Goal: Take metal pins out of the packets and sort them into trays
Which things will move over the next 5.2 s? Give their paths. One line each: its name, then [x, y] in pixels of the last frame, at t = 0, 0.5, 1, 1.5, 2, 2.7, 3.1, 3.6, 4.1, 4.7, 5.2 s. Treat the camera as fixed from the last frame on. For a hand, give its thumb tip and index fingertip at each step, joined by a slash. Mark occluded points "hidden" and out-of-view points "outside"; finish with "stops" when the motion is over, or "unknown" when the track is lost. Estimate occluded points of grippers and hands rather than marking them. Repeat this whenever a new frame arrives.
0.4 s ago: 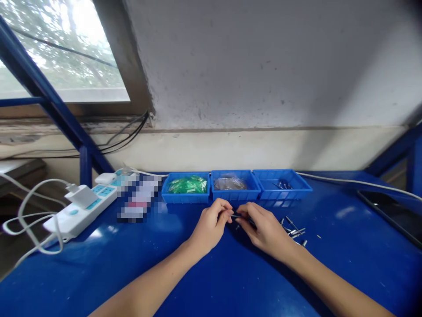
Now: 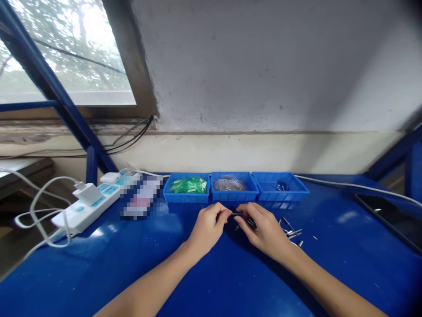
pile of metal pins: [290, 232] [290, 232] [290, 232] [290, 232] [290, 232] [214, 230] [219, 231] stops
metal pin: [235, 214] [272, 185] hidden hidden hidden hidden hidden hidden hidden hidden hidden
metal pin: hidden [240, 224] [235, 218] [234, 217] [288, 190] hidden hidden hidden hidden hidden hidden
metal pin: hidden hidden hidden hidden hidden hidden [216, 219] [217, 219] [255, 187] hidden hidden
metal pin: hidden hidden hidden hidden hidden hidden hidden hidden [174, 271] [197, 247] [213, 230]
left hand: [228, 210]/[229, 218] [235, 226]/[233, 224] [229, 214]/[232, 222] [227, 212]/[230, 223] [247, 222]/[256, 214] [200, 217]/[209, 213] [208, 216]/[212, 213] [211, 216]/[214, 224] [193, 225]/[194, 229] [205, 224]/[207, 223] [205, 228]/[207, 229]
right hand: [240, 217]/[238, 216] [268, 190]/[274, 184] [243, 217]/[240, 220] [242, 221]/[239, 220] [292, 197]/[289, 187] [212, 238]/[209, 216] [224, 222]/[219, 222] [226, 223]/[223, 219] [262, 196]/[262, 198] [220, 237]/[217, 231] [224, 235]/[222, 239]

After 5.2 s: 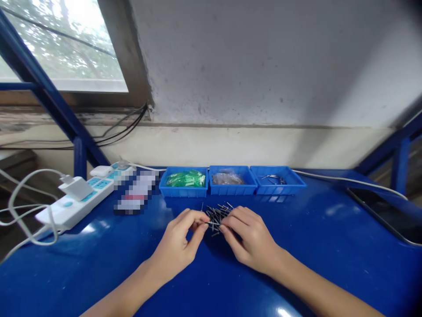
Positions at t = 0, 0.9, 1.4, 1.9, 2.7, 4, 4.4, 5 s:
metal pin: [213, 224] [211, 227] [276, 178] hidden hidden hidden hidden hidden
left hand: [205, 222]/[207, 223] [203, 221]/[199, 237] [195, 208]/[195, 209] [207, 222]/[207, 234] [207, 223]/[210, 230] [202, 220]/[205, 223] [206, 227]/[211, 225] [207, 228]/[208, 241]
right hand: [225, 229]/[222, 233] [222, 230]/[219, 232] [282, 175]/[301, 162] [223, 233]/[219, 231] [227, 233]/[223, 227] [224, 228]/[220, 222] [225, 229]/[222, 228] [226, 234]/[224, 233]

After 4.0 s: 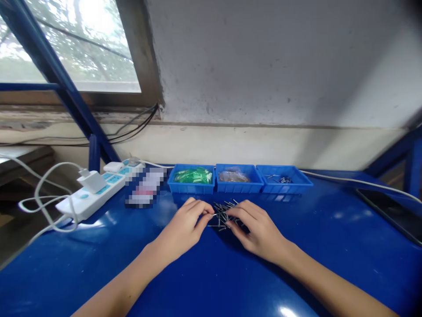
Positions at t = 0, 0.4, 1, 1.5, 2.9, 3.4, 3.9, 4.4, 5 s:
metal pin: hidden [223, 221] [223, 225] [272, 177] hidden hidden hidden hidden hidden
metal pin: hidden hidden hidden hidden [225, 220] [228, 221] [270, 177] hidden hidden
metal pin: hidden hidden hidden hidden hidden hidden hidden [213, 227] [223, 226]
left hand: [209, 213]/[213, 216] [214, 220]/[219, 219] [215, 221]/[215, 233] [211, 228]/[212, 229] [216, 223]/[217, 225] [217, 221]/[219, 228] [213, 225]/[227, 221] [214, 229]/[215, 229] [215, 223]/[221, 221]
right hand: [231, 222]/[226, 216] [232, 223]/[229, 222] [233, 227]/[231, 226] [275, 179]/[283, 172] [234, 224]/[232, 227] [234, 226]/[231, 221] [273, 181]/[278, 175] [236, 211]/[231, 202] [231, 226]/[228, 228]

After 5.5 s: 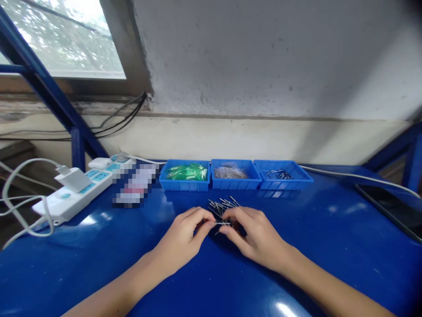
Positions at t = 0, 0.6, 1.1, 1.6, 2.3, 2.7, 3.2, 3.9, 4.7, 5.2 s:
blue tray of green packets: [186, 174] [185, 175] [174, 175] stops
blue tray of clear packets: [235, 174] [235, 174] [225, 175] stops
metal pin: [222, 224] [261, 168] [249, 173] [251, 173] hidden hidden hidden hidden hidden hidden
metal pin: hidden [201, 213] [201, 213] [201, 213] [203, 212] [213, 215] [218, 214] [234, 200] hidden hidden
left hand: [211, 221]/[214, 227] [193, 194]/[192, 180] [182, 191]/[180, 182] [195, 200]/[191, 180] [205, 212]/[208, 210] [206, 213]/[207, 220] [209, 216]/[212, 215] [214, 224]/[211, 227] [209, 218]/[210, 224] [208, 217]/[208, 227]
right hand: [224, 227]/[225, 224] [267, 170]/[267, 178] [255, 174]/[255, 182] [256, 178]/[254, 186] [251, 199]/[251, 208] [234, 208]/[234, 203] [227, 218]/[228, 227] [248, 198]/[247, 199] [226, 219]/[224, 222] [224, 223]/[224, 226]

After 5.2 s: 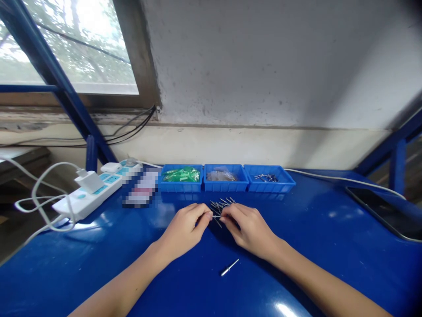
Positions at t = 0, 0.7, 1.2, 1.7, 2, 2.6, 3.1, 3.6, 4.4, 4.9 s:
metal pin: [217, 217] [258, 175] hidden hidden hidden hidden hidden hidden hidden hidden
metal pin: [229, 267] [227, 248] [217, 220] [219, 219] [217, 221] [261, 177] hidden hidden hidden hidden
metal pin: hidden hidden hidden hidden hidden [219, 224] [218, 217] [220, 221] [222, 215] [267, 176]
left hand: [210, 213]/[210, 222] [222, 247]/[221, 245] [212, 218]/[212, 224] [210, 214]/[209, 221] [209, 211]/[207, 223] [212, 220]/[212, 223] [211, 215]/[212, 223] [214, 222]/[216, 229] [212, 214]/[214, 221] [213, 214]/[215, 215]
right hand: [224, 218]/[224, 221] [262, 182]/[264, 185] [223, 221]/[221, 224] [222, 222]/[222, 219] [223, 226]/[221, 224] [261, 184]/[265, 174] [225, 222]/[223, 221] [226, 221]/[224, 223] [228, 218]/[226, 216] [272, 175]/[273, 176]

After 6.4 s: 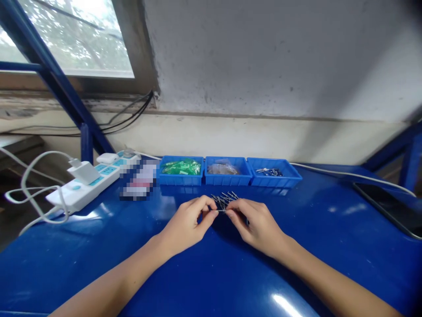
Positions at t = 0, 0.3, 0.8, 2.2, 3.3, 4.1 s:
metal pin: [222, 210] [223, 211] [261, 172] hidden hidden hidden
right hand: [231, 214]/[229, 214] [228, 218]/[226, 215] [263, 179]/[266, 173] [232, 214]/[228, 212] [234, 211]/[230, 213] [236, 214]/[224, 213]

